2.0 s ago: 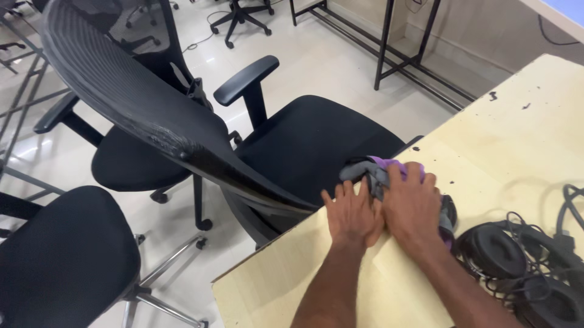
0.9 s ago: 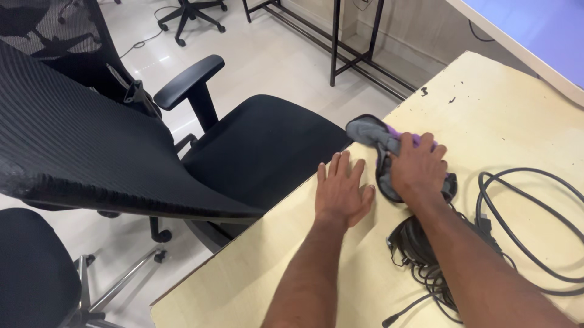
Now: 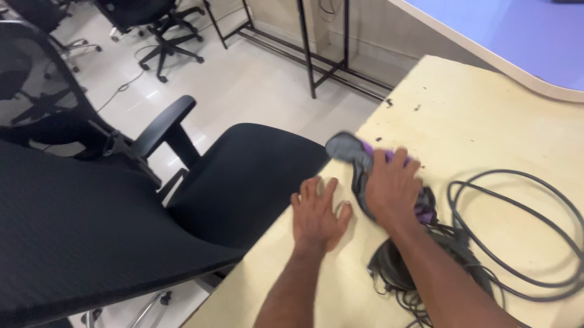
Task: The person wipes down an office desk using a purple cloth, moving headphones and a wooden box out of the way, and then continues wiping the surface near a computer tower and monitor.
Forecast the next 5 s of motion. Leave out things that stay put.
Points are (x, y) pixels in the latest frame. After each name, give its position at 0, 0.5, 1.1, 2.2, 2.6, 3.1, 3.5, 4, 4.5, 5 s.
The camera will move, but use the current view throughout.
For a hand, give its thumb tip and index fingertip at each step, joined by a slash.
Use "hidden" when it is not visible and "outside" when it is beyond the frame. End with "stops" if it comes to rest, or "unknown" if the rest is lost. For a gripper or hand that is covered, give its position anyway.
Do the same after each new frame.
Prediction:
purple and grey cloth: (374, 170) (420, 143) (408, 116) (418, 116) (427, 113) (352, 121) (495, 105) (440, 91) (362, 116) (404, 93)
left hand: (348, 206)/(334, 180) (364, 169)/(358, 147) (367, 165)/(352, 140) (380, 158)/(357, 146) (379, 157)/(360, 132) (349, 130)/(336, 126) (386, 142)/(371, 117) (388, 143)/(365, 118) (370, 135)/(351, 110) (384, 137)/(362, 109)
right hand: (374, 171)/(380, 156) (419, 150)/(442, 141) (422, 105)/(443, 107) (413, 120)/(432, 112) (434, 104)/(456, 101) (356, 123)/(365, 114) (476, 109)/(503, 106) (441, 92)/(455, 80) (368, 110)/(375, 99) (392, 103)/(410, 89)

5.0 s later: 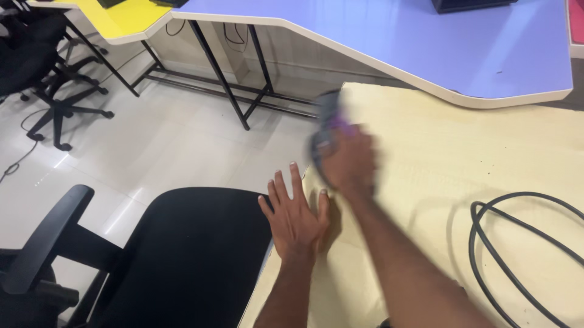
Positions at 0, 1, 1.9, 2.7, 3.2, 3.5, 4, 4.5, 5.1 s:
purple and grey cloth: (332, 132) (371, 153) (470, 143) (506, 142) (527, 188) outside outside outside outside
black HDMI cable: (525, 246) (525, 246) (525, 246) (525, 246) outside outside outside outside outside
left hand: (323, 192)/(291, 164) (328, 191)/(294, 168) (426, 173)/(422, 135) (456, 178)/(434, 146) (443, 173)/(431, 146) (449, 172)/(433, 145) (470, 180)/(457, 159) outside/(553, 169) outside/(551, 167)
right hand: (322, 146)/(337, 126) (374, 163)/(376, 139) (475, 152)/(499, 128) (511, 113)/(531, 108) (546, 201)/(548, 180) outside outside outside outside

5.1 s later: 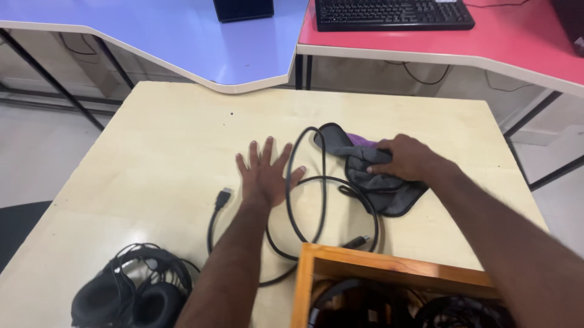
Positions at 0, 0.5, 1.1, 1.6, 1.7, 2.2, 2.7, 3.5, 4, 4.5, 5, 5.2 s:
purple and grey cloth: (370, 169) (362, 167) (356, 165) (353, 165) (359, 168) (359, 161) (350, 144) (363, 144) (376, 163) (369, 169) (366, 127) (381, 118)
black HDMI cable: (315, 205) (315, 205) (301, 192) (277, 192) (277, 192) (277, 192) (277, 192) (299, 106) (278, 203) stops
left hand: (302, 170)/(286, 144) (291, 170)/(277, 145) (284, 147)/(270, 154) (314, 111)/(294, 111) (336, 135)/(307, 112) (366, 179)/(343, 149) (366, 154)/(343, 144) (407, 152)/(366, 99) (407, 177)/(362, 144) (377, 162)/(352, 143) (378, 191)/(357, 176) (378, 191)/(359, 175)
right hand: (369, 172)/(374, 150) (367, 177)/(363, 149) (361, 174)/(356, 147) (359, 172)/(351, 146) (360, 173)/(351, 147) (366, 176)/(353, 148) (365, 173)/(355, 142) (367, 148)/(362, 122) (383, 173)/(371, 149) (375, 205)/(363, 169) (376, 125)/(368, 110) (379, 109)/(376, 91)

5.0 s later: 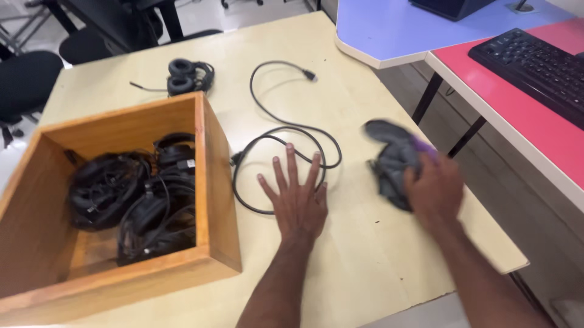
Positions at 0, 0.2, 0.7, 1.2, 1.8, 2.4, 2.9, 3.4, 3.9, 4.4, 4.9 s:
purple and grey cloth: (401, 164) (413, 163) (380, 171) (343, 220) (326, 244) (339, 207) (385, 163) (438, 160) (406, 184) (344, 236) (334, 226)
left hand: (325, 186)/(318, 153) (324, 185)/(317, 152) (334, 207)/(314, 168) (320, 227)/(307, 196) (309, 220)/(292, 199) (311, 212)/(293, 190) (310, 203)/(287, 177) (303, 200)/(279, 179) (311, 232)/(289, 198) (275, 230)/(267, 214) (313, 228)/(295, 199)
right hand: (410, 170)/(422, 155) (417, 153)/(436, 139) (386, 175)/(398, 154) (349, 239)/(355, 211) (336, 274)/(343, 242) (336, 221)/(338, 197) (372, 162)/(391, 151) (424, 139)/(443, 136) (394, 183)/(411, 172) (351, 245)/(353, 220) (338, 245)/(345, 221)

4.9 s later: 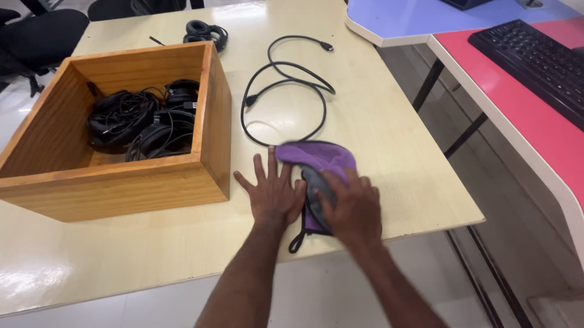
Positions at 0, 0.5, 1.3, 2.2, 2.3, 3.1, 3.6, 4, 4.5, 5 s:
purple and grey cloth: (319, 180) (331, 175) (334, 132) (316, 110) (315, 93) outside (409, 54) (414, 53) (417, 47) (377, 28)
black HDMI cable: (288, 87) (288, 87) (275, 90) (311, 27) (313, 7) outside outside outside (391, 2) outside
left hand: (301, 181)/(288, 155) (300, 183)/(284, 154) (293, 175)/(285, 164) (280, 101)/(241, 97) (281, 100)/(260, 107) outside (387, 13)/outside (389, 22)/(367, 3) (383, 28)/(356, 9) (309, 32)/(291, 1)
right hand: (322, 197)/(330, 177) (322, 181)/(330, 164) (323, 123)/(339, 96) (307, 95)/(312, 78) (307, 74)/(313, 57) outside (433, 24)/(424, 32) (430, 23)/(439, 31) (447, 18)/(460, 24) (401, 1)/outside

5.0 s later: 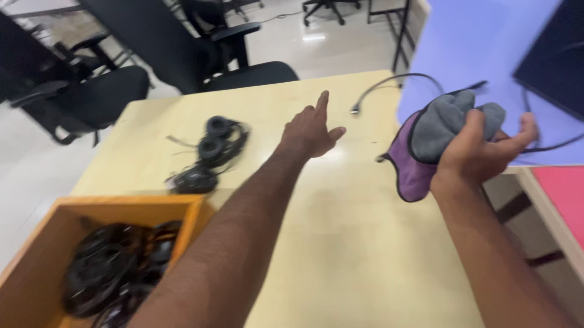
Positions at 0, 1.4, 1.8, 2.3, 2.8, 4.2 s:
purple and grey cloth: (436, 138) (358, 251) (519, 214) (269, 142) (273, 190) (128, 230)
wooden box of headphones: (105, 264) (253, 276) (403, 260) (415, 243) stops
left hand: (342, 132)/(323, 92) (171, 205)/(170, 203) (289, 195)/(285, 192) (170, 211)/(153, 209) (135, 245)/(125, 222) (55, 250)/(45, 237)
right hand: (477, 113)/(530, 113) (312, 214)/(348, 205) (475, 194)/(495, 197) (253, 129)/(283, 102) (254, 200)/(274, 182) (133, 224)/(131, 207)

